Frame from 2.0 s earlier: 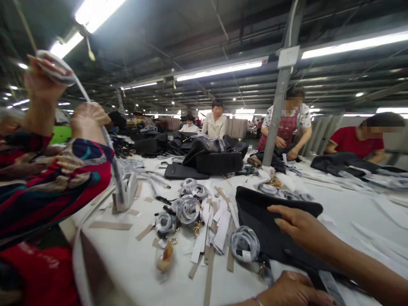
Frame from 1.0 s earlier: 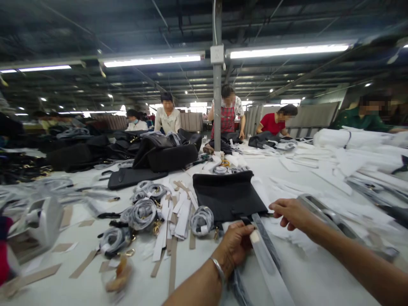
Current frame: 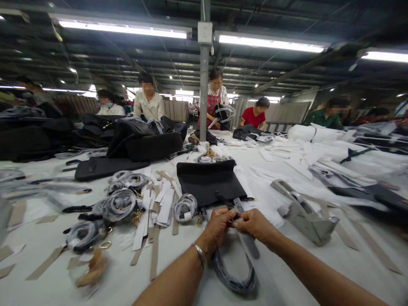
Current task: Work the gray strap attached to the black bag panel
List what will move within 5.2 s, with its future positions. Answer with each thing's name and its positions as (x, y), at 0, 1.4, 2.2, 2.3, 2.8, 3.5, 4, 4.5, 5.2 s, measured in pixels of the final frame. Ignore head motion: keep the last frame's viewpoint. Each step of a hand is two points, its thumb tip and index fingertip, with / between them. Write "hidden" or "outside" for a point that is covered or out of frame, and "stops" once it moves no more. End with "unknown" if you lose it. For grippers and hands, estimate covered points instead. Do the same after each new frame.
translucent gray strap sleeve: (248, 241) (250, 246) (246, 222) (242, 225) (238, 227) (236, 231) (236, 250) (237, 261) (239, 253)
left hand: (237, 210)/(238, 216) (239, 218)/(235, 212) (242, 223)/(244, 220) (242, 222)/(243, 218) (237, 217)/(243, 217) (236, 216)/(242, 218) (237, 214)/(239, 215) (240, 216)/(236, 215) (229, 206)/(224, 208)
right hand: (232, 223)/(245, 226) (233, 225)/(239, 233) (232, 206)/(235, 214) (230, 206)/(232, 214) (228, 200)/(232, 207) (229, 203)/(237, 206) (230, 204)/(235, 206) (231, 206)/(237, 208) (230, 225)/(232, 221)

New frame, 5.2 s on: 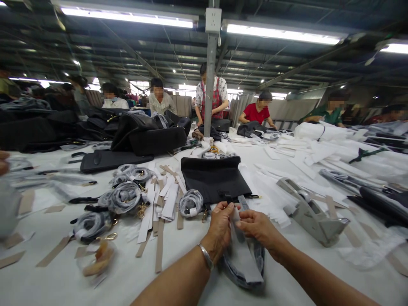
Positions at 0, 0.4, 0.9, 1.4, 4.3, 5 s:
translucent gray strap sleeve: (245, 251) (244, 245) (248, 236) (253, 236) (244, 226) (247, 250)
left hand: (235, 203)/(230, 205) (234, 205)/(231, 208) (236, 208)/(229, 213) (232, 200)/(232, 205) (249, 226)/(240, 223) (247, 232)/(247, 221)
right hand: (236, 222)/(237, 218) (232, 219)/(238, 223) (233, 216)/(238, 224) (237, 214)/(240, 220) (239, 224)/(245, 225) (250, 223)/(241, 217)

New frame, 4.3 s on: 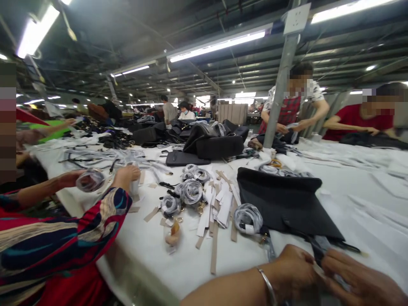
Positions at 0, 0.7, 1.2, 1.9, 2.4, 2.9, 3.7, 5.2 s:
translucent gray strap sleeve: (326, 282) outside outside outside outside outside outside outside
left hand: (337, 288)/(317, 273) (335, 296)/(333, 278) (335, 295)/(331, 280) (333, 299)/(339, 286) (330, 296)/(333, 272) (331, 286)/(327, 277) (318, 252)/(312, 252) (318, 266)/(310, 259)
right hand: (316, 274)/(327, 281) (340, 283)/(320, 265) (333, 282)/(325, 278) (343, 290)/(328, 277) (340, 288)/(336, 283) (324, 249)/(332, 262) (320, 247)/(316, 250) (323, 272)/(319, 274)

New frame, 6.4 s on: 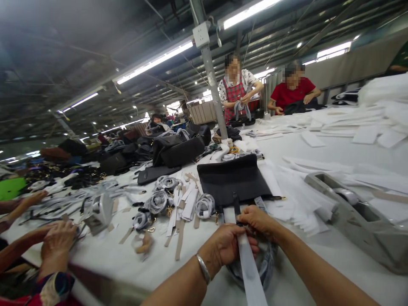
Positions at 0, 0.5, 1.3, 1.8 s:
left hand: (244, 228)/(251, 233) (243, 222)/(251, 229) (245, 225)/(249, 230) (245, 217)/(252, 222)
right hand: (237, 218)/(243, 221) (239, 213)/(246, 216) (236, 207)/(243, 215) (240, 210)/(247, 213)

